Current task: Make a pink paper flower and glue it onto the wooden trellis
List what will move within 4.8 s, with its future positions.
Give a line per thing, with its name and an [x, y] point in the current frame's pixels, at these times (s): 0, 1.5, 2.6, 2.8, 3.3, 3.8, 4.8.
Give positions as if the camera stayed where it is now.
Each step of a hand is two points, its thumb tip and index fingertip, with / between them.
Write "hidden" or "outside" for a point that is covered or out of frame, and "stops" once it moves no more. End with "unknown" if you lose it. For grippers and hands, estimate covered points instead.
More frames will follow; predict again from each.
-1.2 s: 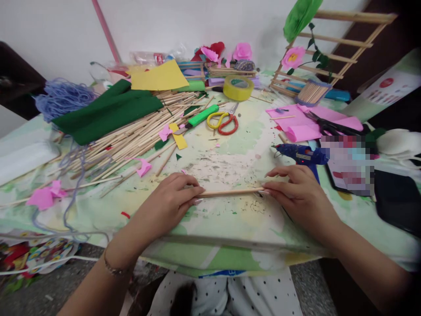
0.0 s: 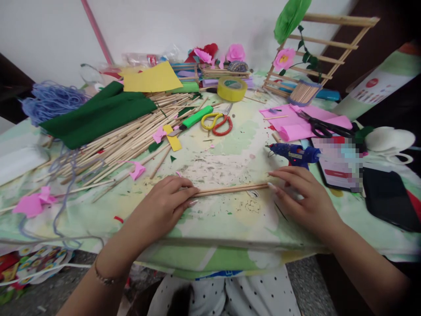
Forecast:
pair of wooden sticks: [232, 189] [229, 192] [232, 201] [232, 201] [228, 203] [223, 202] [225, 213]
left hand: [191, 198]/[199, 192] [200, 198]/[202, 192] [216, 206]/[217, 200] [215, 207]/[218, 202] [192, 220]/[197, 207] [185, 213]/[185, 196] [178, 219]/[186, 210]
right hand: [274, 187]/[269, 177] [260, 190]/[257, 190] [249, 207]/[250, 199] [249, 206]/[254, 195] [271, 227]/[276, 211] [283, 212]/[285, 197] [279, 220]/[277, 209]

